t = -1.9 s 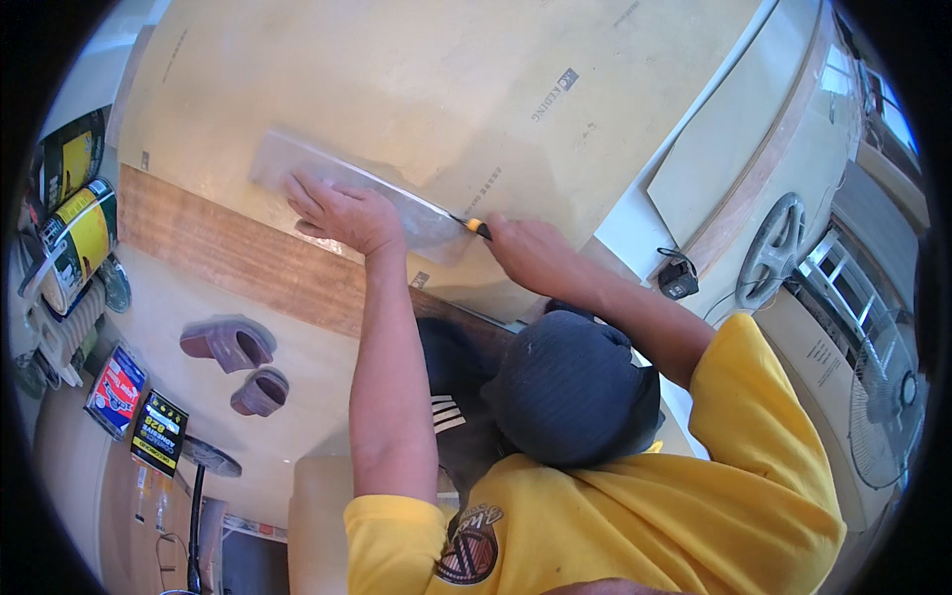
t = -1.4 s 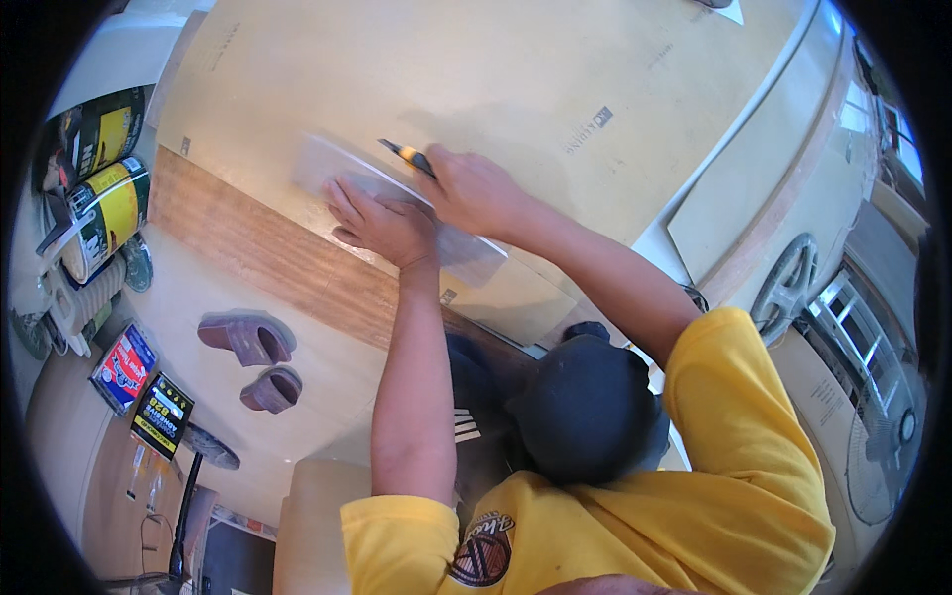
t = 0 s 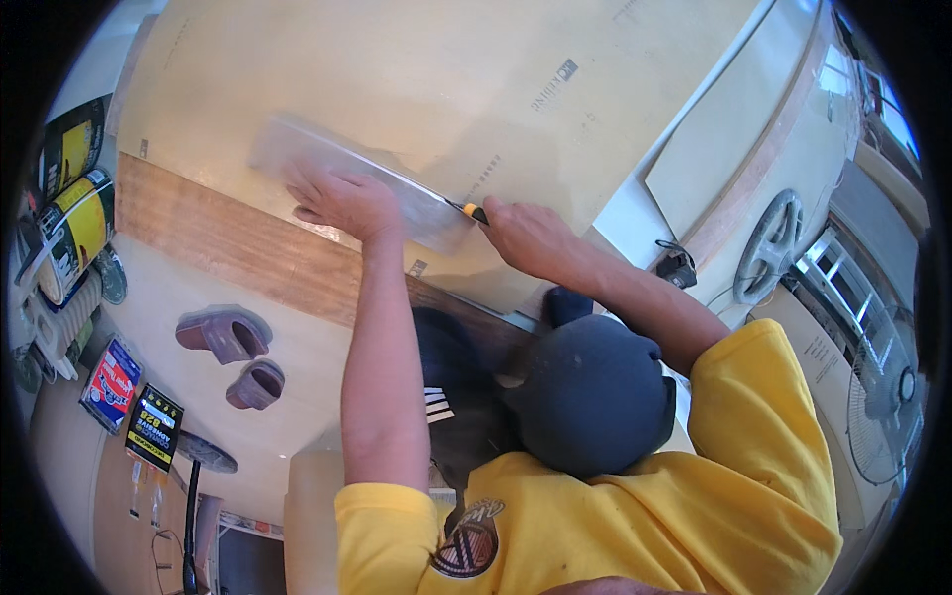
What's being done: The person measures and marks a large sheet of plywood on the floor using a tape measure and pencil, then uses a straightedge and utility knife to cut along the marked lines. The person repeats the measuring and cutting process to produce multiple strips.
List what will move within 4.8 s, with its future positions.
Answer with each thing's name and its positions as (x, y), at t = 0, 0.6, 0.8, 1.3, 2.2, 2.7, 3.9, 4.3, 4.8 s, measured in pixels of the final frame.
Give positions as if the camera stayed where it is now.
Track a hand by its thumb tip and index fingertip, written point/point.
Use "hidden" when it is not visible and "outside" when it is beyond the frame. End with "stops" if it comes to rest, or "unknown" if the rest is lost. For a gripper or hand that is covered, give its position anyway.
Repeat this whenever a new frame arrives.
long flat straightedge: (361, 178) (360, 192) (287, 257) (278, 281) stops
yellow and black utility knife: (478, 213) (576, 207) (608, 246) (650, 305) (598, 260) (606, 260) stops
black tape measure: (675, 269) (675, 269) (675, 269) (675, 269) (675, 269) (675, 269) (674, 252) (653, 339) (397, 353)
large thin plywood sheet: (439, 97) (439, 97) (439, 97) (468, 93) (429, 70) (455, 49) (416, 34) stops
left hand: (331, 169)/(298, 153) (334, 150)/(267, 154) (263, 215)/(212, 222) (404, 235)/(370, 229) (393, 228)/(393, 231) (427, 230)/(424, 231) (403, 305)/(393, 286) (439, 312)/(432, 287) (392, 326)/(392, 294)
right hand: (484, 226)/(501, 220) (556, 218)/(564, 216) (578, 242)/(582, 251) (634, 242)/(629, 239) (578, 229)/(580, 232) (587, 232)/(591, 233) (654, 256)/(683, 239) (678, 333)/(642, 288) (390, 374)/(387, 320)

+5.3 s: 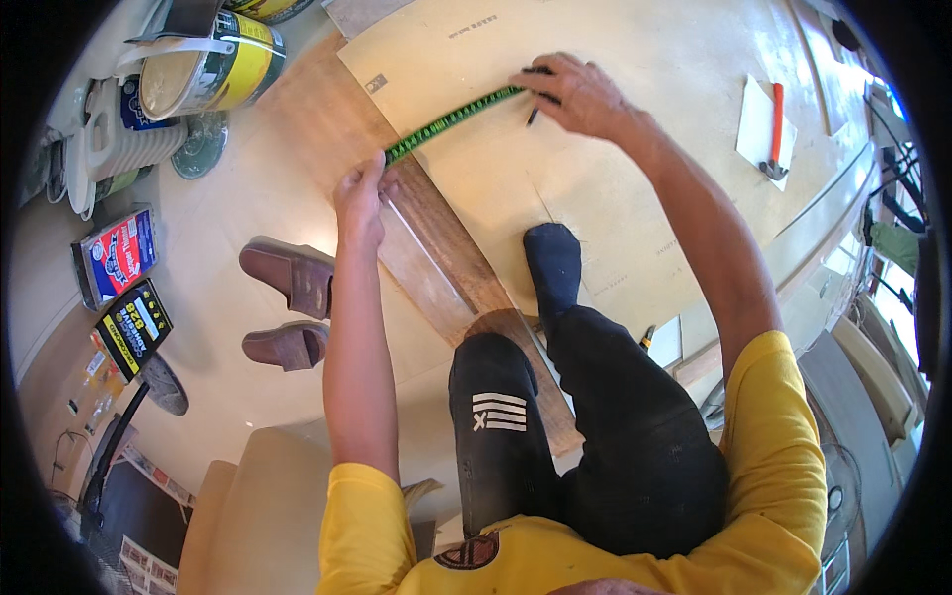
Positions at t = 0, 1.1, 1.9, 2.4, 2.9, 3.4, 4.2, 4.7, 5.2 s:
black tape measure: (547, 83) (558, 52) (568, 64) stops
yellow pencil: (635, 390) (635, 390) (635, 390) (620, 396) (683, 302) (522, 103) (519, 90) stops
left hand: (379, 152)/(384, 162) (392, 122)/(382, 131) (387, 118)/(367, 126) (392, 118)/(341, 124) (398, 119)/(359, 124) (411, 117)/(372, 124) stops
right hand: (538, 99)/(516, 80) (531, 73)/(528, 54) (634, 408)/(638, 414) (610, 396)/(611, 394) (674, 308)/(675, 289) (487, 94)/(481, 96) (489, 95)/(488, 87) stops

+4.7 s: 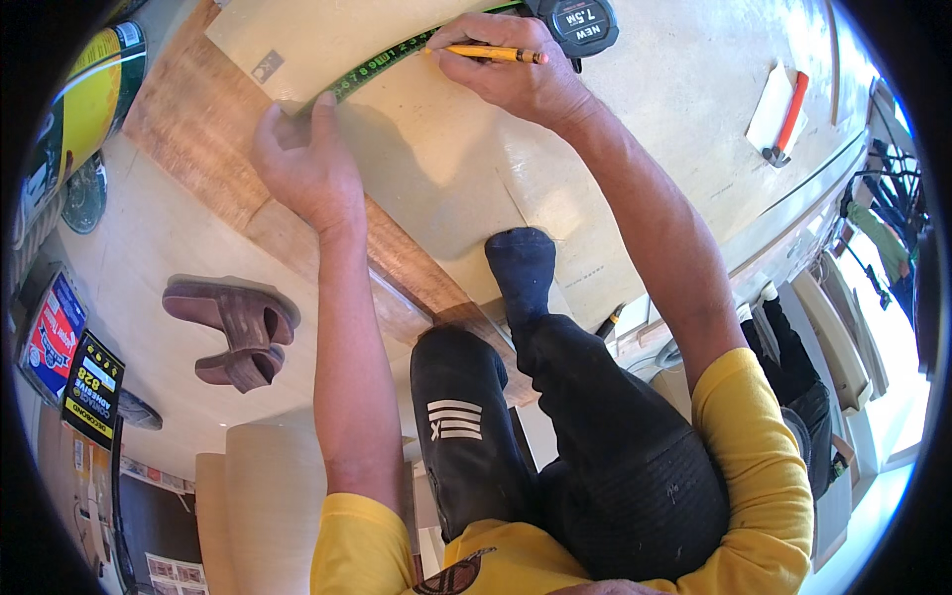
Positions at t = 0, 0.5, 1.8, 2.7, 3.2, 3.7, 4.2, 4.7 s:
long flat straightedge: (375, 290) (375, 290) (344, 268) (338, 366) (374, 367) (426, 343) (462, 238) (447, 180)
black tape measure: (577, 22) (577, 22) (581, 148) (601, 368) stops
yellow pencil: (488, 52) (487, 51) (572, 120) (579, 313) (578, 338) hidden hidden hidden
left hand: (328, 99)/(279, 110) (329, 98)/(283, 109) (381, 261)/(309, 264) (336, 341)/(270, 318) (368, 344)/(306, 311) (428, 320)/(345, 284) (462, 218)/(347, 185) (361, 77)/(279, 53)
right hand: (443, 62)/(443, 50) (443, 63)/(441, 51) (536, 145)/(569, 81) (579, 350)/(585, 344) (594, 335)/(598, 326) (570, 344)/(584, 311) (473, 281)/(492, 227) (460, 251)/(492, 210)

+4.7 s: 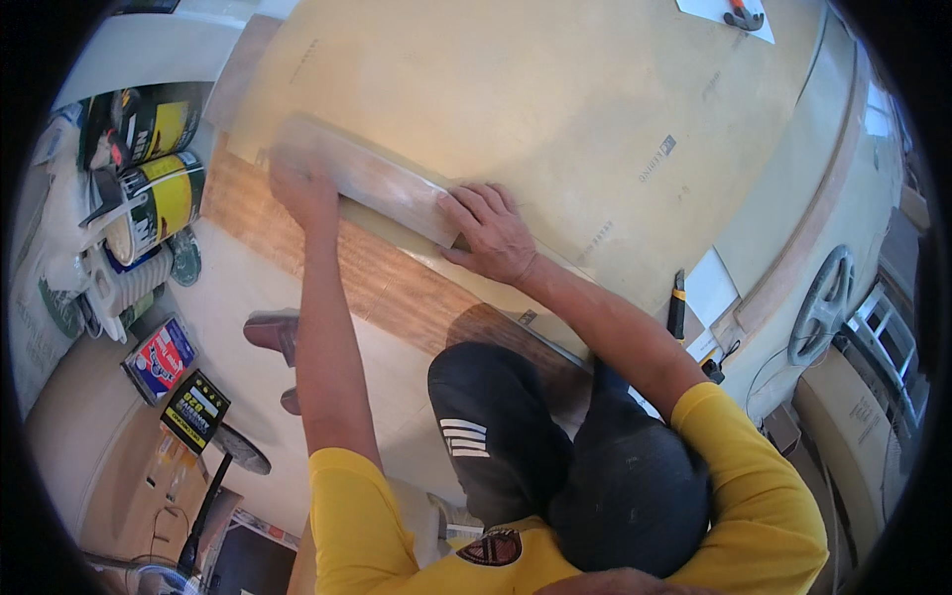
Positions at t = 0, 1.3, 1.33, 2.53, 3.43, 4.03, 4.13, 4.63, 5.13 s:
left hand: (318, 145)/(272, 150) (298, 142)/(265, 145) (296, 143)/(265, 146) (291, 144)/(271, 139) (294, 144)/(276, 136) (292, 145)/(278, 137) (292, 146)/(277, 137) (353, 172)/(328, 159) (364, 158)/(333, 155)
right hand: (448, 250)/(444, 199) (454, 249)/(457, 205) (455, 250)/(457, 205) (457, 245)/(458, 200) (455, 248)/(457, 204) (457, 247)/(456, 206) (457, 247)/(456, 207) (453, 246)/(454, 206) (647, 298)/(676, 273)

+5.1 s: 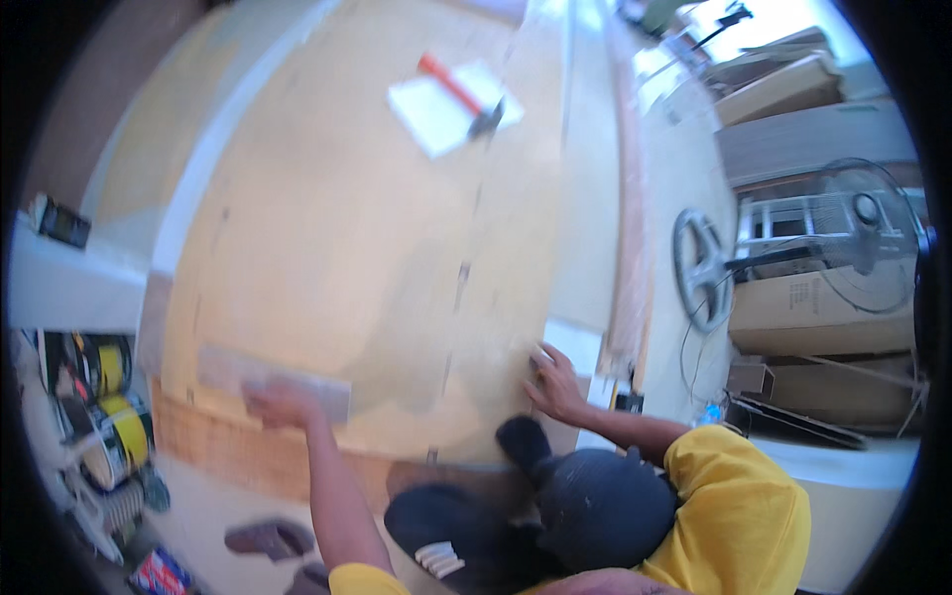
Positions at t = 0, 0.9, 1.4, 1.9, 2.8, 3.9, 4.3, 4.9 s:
yellow and black utility knife: (538, 366) (545, 353) (466, 331) (472, 334) (568, 351) (282, 356) (234, 353) (249, 358)
large thin plywood sheet: (379, 231) (379, 231) (379, 231) (379, 231) (362, 307) (321, 281) stops
left hand: (264, 382)/(241, 384) (276, 385)/(249, 385) (282, 398)/(255, 398) (278, 398)/(253, 401) (267, 395)/(243, 394) (281, 391)/(256, 394) (290, 376)/(255, 393) (282, 383)/(257, 390)
right hand: (523, 389)/(534, 356) (536, 364)/(543, 357) (468, 364)/(485, 360) (476, 366)/(489, 362) (563, 358)/(560, 357) (319, 378)/(327, 368) (263, 369)/(274, 361) (283, 376)/(295, 367)

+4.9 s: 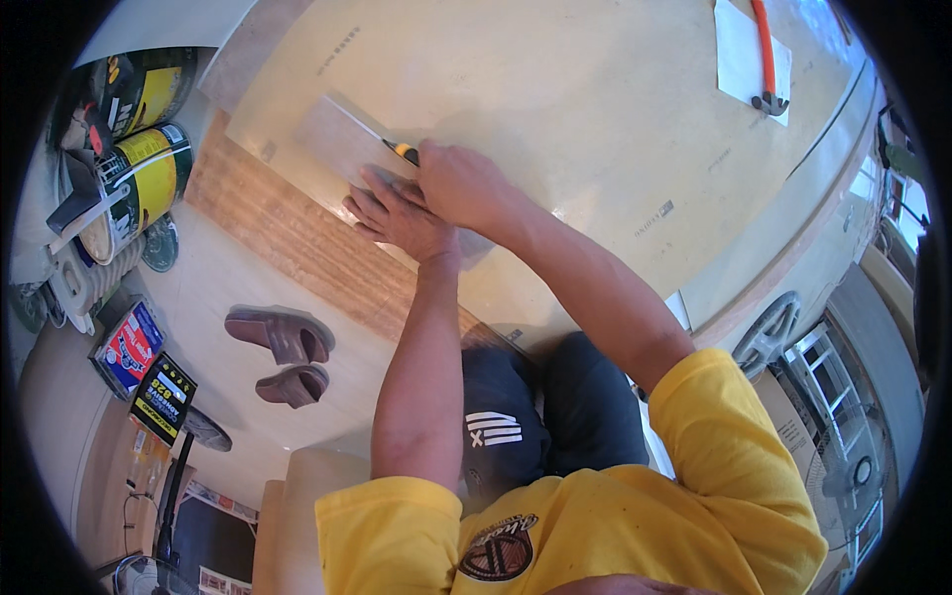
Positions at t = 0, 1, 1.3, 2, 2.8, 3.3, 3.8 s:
yellow and black utility knife: (409, 153) (388, 132) (387, 130) (476, 213) (386, 131) (406, 152) (482, 218)
right hand: (420, 179)/(440, 173) (399, 146)/(414, 145) (395, 146)/(415, 142) (487, 229)/(498, 224) (400, 145)/(415, 142) (419, 179)/(434, 169) (493, 236)/(509, 236)

